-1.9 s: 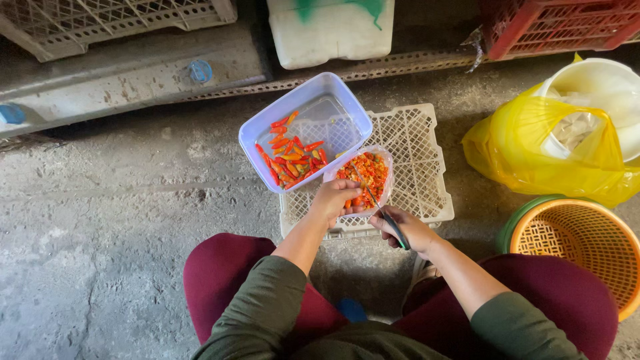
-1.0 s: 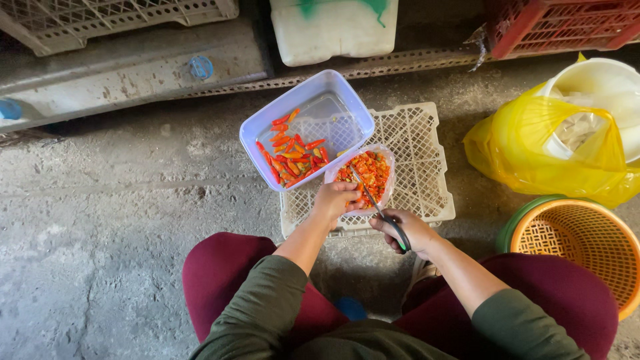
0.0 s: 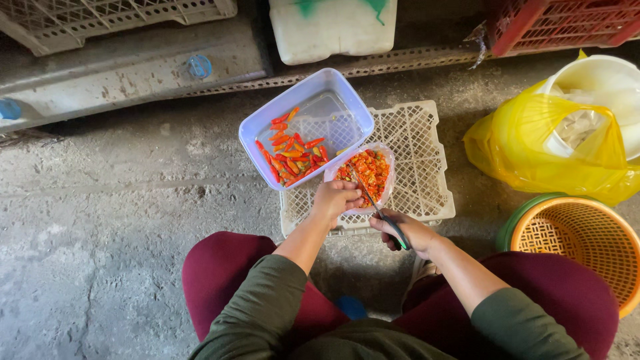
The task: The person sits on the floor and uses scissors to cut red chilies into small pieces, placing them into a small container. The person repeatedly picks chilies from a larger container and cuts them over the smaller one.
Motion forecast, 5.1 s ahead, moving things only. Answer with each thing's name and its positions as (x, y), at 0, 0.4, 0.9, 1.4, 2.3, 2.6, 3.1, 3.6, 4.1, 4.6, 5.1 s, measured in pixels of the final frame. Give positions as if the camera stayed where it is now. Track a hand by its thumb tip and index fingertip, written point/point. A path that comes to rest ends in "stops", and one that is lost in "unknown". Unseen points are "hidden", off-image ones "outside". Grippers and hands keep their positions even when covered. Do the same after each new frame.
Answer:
bunch of red chilies: (357, 190) (355, 188) (357, 188) (357, 187) (355, 185) (346, 183) (341, 177) (355, 185) stops
left hand: (359, 192)/(358, 189) (354, 187)/(352, 183) (356, 188)/(356, 186) (356, 189)/(354, 185) (356, 185)/(353, 184) (345, 182)/(349, 174) (343, 177)/(340, 172) (355, 182)/(353, 179) (360, 189)/(357, 185) (354, 183)/(351, 181) (358, 189)/(355, 185)
right hand: (371, 220)/(374, 226) (371, 219)/(374, 229) (370, 222)/(375, 230) (368, 219)/(373, 228) (368, 223)/(373, 229) (372, 217)/(376, 224) (375, 229)/(389, 238) (373, 222)/(379, 230) (370, 217)/(371, 223) (370, 218)/(373, 228) (368, 220)/(374, 229)

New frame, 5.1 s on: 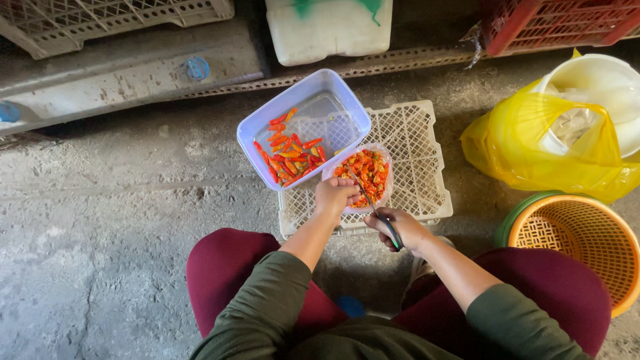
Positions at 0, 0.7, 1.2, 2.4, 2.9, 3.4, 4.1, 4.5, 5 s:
black and green scissors: (375, 212) (376, 213) (377, 213) (384, 201) (383, 210) stops
bunch of red chilies: hidden (313, 146) (313, 146) (337, 146) (354, 189) (353, 191) (352, 191) stops
left hand: (356, 188)/(353, 185) (356, 187)/(354, 184) (353, 186)/(350, 182) (335, 157)/(333, 145) (353, 194)/(354, 186) (352, 195)/(353, 189) (354, 193)/(353, 190) (353, 188)/(353, 191) (350, 184)/(351, 189)
right hand: (365, 218)/(372, 228) (367, 220)/(374, 229) (368, 220)/(371, 229) (375, 210)/(376, 214) (374, 218)/(379, 226) (375, 221)/(378, 228) stops

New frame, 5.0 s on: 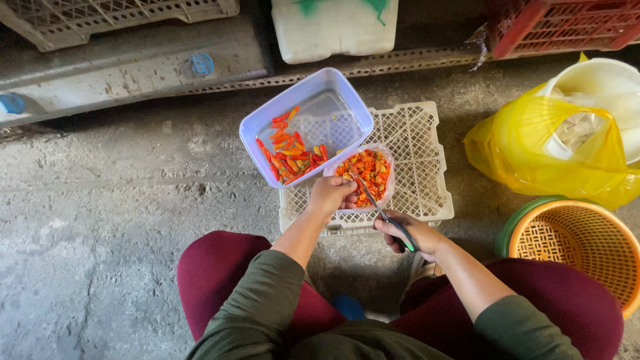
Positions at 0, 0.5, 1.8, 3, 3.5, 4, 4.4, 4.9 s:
black and green scissors: (384, 213) (384, 214) (381, 214) (382, 215) (385, 212) (389, 209) (386, 206) (384, 199)
bunch of red and yellowish chilies: hidden hidden hidden (320, 153) (320, 153) (320, 148) (330, 129) (341, 150)
left hand: (354, 184)/(355, 188) (355, 182)/(355, 186) (355, 184)/(353, 183) (353, 181)/(354, 179) (345, 170)/(343, 170) (324, 147)/(316, 141) (332, 127)/(327, 123) (346, 153)/(344, 145)
right hand: (376, 222)/(376, 229) (377, 221)/(376, 228) (370, 225)/(376, 231) (368, 223)/(373, 228) (372, 222)/(380, 229) (377, 216)/(386, 223) (374, 215)/(381, 219) (374, 212)/(377, 213)

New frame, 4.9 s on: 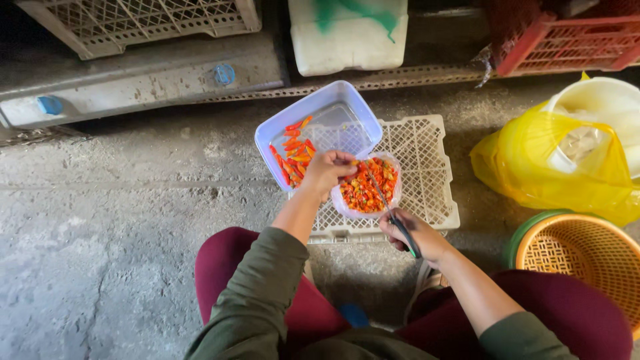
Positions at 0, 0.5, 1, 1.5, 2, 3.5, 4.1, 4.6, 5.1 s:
black and green scissors: (390, 212) (389, 224) (389, 227) (389, 226) (389, 226) (386, 226) stops
bunch of red and yellowish chilies: (350, 165) (357, 194) (357, 196) (359, 196) (358, 196) (352, 195) stops
left hand: (354, 168)/(353, 160) (356, 196)/(353, 186) (357, 201)/(353, 191) (355, 197)/(350, 190) (361, 201)/(358, 193) (360, 200)/(352, 194) stops
right hand: (381, 224)/(384, 226) (380, 234)/(385, 238) (380, 238)/(384, 242) (378, 234)/(381, 238) (376, 234)/(381, 239) (376, 235)/(379, 240) (376, 234)/(379, 239) (376, 234)/(379, 241) (375, 234)/(382, 244)

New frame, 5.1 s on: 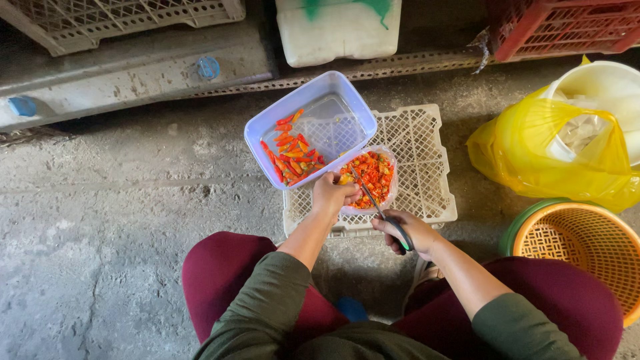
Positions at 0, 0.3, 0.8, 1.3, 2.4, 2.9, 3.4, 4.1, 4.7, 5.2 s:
bunch of red and yellowish chilies: (346, 180) (347, 181) (347, 178) (346, 176) (360, 181) stops
left hand: (356, 186)/(346, 178) (359, 188)/(350, 179) (358, 185)/(348, 178) (354, 179)/(347, 174) (360, 188)/(359, 184) (358, 184)/(358, 182) (360, 191)/(361, 189) (359, 187)/(360, 189) (358, 194)/(357, 189) (360, 192)/(358, 195)

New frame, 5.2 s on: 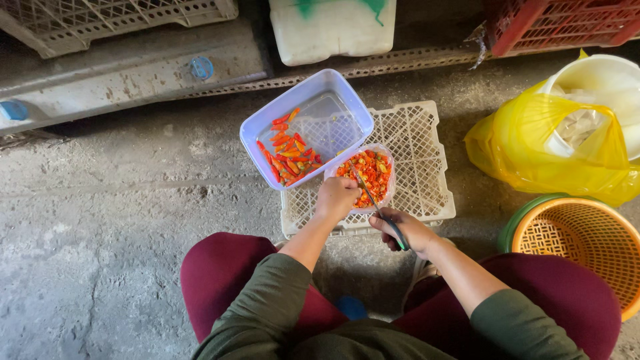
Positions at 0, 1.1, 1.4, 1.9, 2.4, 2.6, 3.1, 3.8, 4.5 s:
handful of red and orange chilies: (281, 130) (281, 130) (281, 130) (280, 120) (295, 118) (301, 133) (301, 133) (324, 136) (350, 175)
left hand: (359, 191)/(356, 194) (354, 183)/(349, 186) (357, 179)/(353, 180) (289, 126)/(284, 113) (303, 128)/(303, 118) (311, 135)/(310, 124) (301, 141)/(303, 134) (325, 137)/(322, 130) (349, 178)/(345, 173)

